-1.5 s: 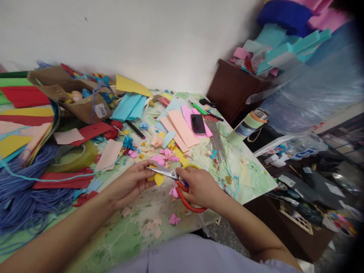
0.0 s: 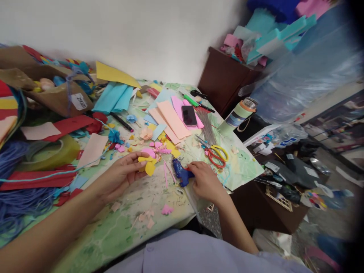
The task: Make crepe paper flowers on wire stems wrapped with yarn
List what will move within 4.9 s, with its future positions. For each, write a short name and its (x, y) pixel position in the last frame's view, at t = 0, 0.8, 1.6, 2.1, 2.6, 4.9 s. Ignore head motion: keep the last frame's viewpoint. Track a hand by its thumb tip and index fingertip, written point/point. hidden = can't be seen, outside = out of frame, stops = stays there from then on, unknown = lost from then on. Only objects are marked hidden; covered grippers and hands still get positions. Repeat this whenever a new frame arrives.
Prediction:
blue hot glue gun: (181, 172) (182, 170) (174, 179) (174, 180) (174, 179) (201, 171)
yellow crepe paper flower: (149, 164) (151, 169) (149, 166) (149, 165) (149, 165) (159, 156)
right hand: (196, 181)/(187, 167) (182, 181)/(182, 176) (173, 186)/(180, 187) (172, 188)/(181, 189) (171, 189)/(180, 188) (164, 157)/(165, 156)

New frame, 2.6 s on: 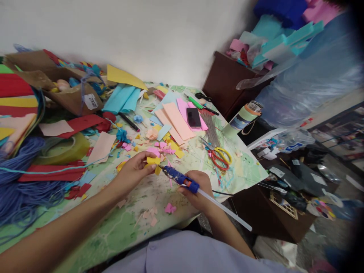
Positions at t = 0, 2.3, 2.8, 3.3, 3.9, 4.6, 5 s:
blue hot glue gun: (179, 177) (207, 173) stops
yellow crepe paper flower: (154, 164) (165, 155) (161, 150) (147, 83) (219, 69) (130, 85) (119, 93)
light blue yarn strung with paper flowers: (45, 173) hidden (77, 140) (82, 98) (0, 52) (92, 95) (74, 98)
right hand: (175, 187)/(183, 188) (170, 155)/(171, 155) (165, 154)/(169, 149) (178, 110)/(163, 112) (224, 87)/(225, 85) (157, 104)/(140, 103) (146, 107)/(128, 108)

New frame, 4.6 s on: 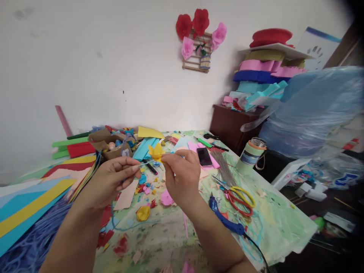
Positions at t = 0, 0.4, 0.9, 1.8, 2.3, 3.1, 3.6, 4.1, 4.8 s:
yellow crepe paper flower: (156, 152) (150, 157) (151, 156) (152, 156) (154, 156) (155, 156) (155, 157) (151, 159) (154, 158)
right hand: (170, 160)/(160, 161) (164, 162)/(153, 165) (163, 162)/(154, 166) (159, 165)/(150, 164) (161, 164)/(153, 164) (164, 162)/(155, 163) (165, 166)/(155, 165) (153, 169)/(152, 163) (158, 164)/(152, 164)

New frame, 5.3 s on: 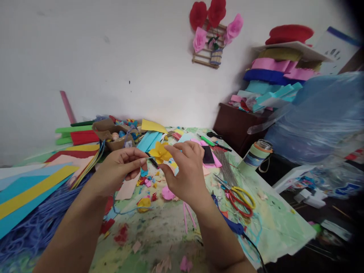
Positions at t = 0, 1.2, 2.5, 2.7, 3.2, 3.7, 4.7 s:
yellow crepe paper flower: (160, 153) (158, 161) (163, 153) (163, 153) (165, 152) (159, 158) (159, 158)
light blue yarn strung with paper flowers: (149, 158) (147, 161) (152, 161) (154, 162) (158, 164) (153, 165) (154, 165)
left hand: (149, 159)/(146, 159) (149, 162)/(146, 161) (151, 164)/(151, 161) (152, 165)/(152, 162) (153, 167)/(154, 165) stops
right hand: (163, 162)/(165, 149) (168, 160)/(163, 153) (167, 160)/(164, 157) (167, 159)/(163, 157) (169, 156)/(163, 153) (164, 161)/(157, 157) (165, 160)/(158, 158)

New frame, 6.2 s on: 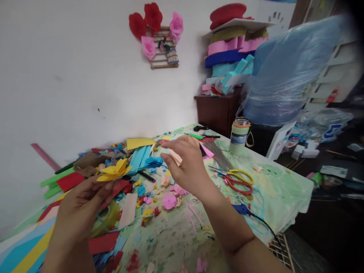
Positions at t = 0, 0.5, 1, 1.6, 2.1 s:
yellow crepe paper flower: (114, 171) (130, 180) (130, 181) (113, 179) (98, 176)
light blue yarn strung with paper flowers: (132, 174) (127, 188) (125, 191) (123, 182) (121, 176)
left hand: (116, 181)/(115, 180) (133, 188)/(132, 189) (127, 190)/(130, 191) unknown
right hand: (162, 154)/(159, 148) (134, 187)/(128, 184) (133, 188)/(123, 185) (155, 169)/(157, 157) (150, 175)/(157, 175)

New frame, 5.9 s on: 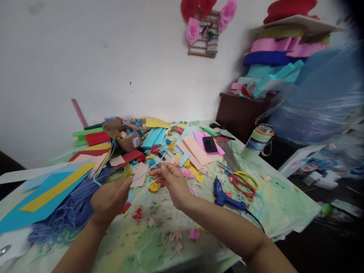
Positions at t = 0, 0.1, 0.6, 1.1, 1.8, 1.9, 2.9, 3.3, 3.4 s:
yellow crepe paper flower: (171, 147) (175, 148) (174, 147) (165, 154) (156, 163) (157, 163) (147, 149) stops
light blue yarn strung with paper flowers: (141, 176) (147, 181) (154, 175) (156, 170) (141, 180) (141, 180) (133, 174) (134, 173) (133, 171)
left hand: (127, 184)/(132, 180) (131, 189)/(138, 186) (149, 185)/(154, 178) (151, 178)/(154, 174) (138, 182)/(142, 183) (138, 183)/(142, 183) (131, 180)/(132, 175) (131, 179)/(130, 173) (130, 178)/(128, 173)
right hand: (161, 164)/(158, 170) (162, 166)/(161, 173) (158, 168)/(162, 173) (152, 174)/(156, 181) (162, 175)/(158, 169) (165, 170)/(163, 164) (185, 157)/(183, 156) (192, 154)/(191, 156) (195, 157)/(194, 159)

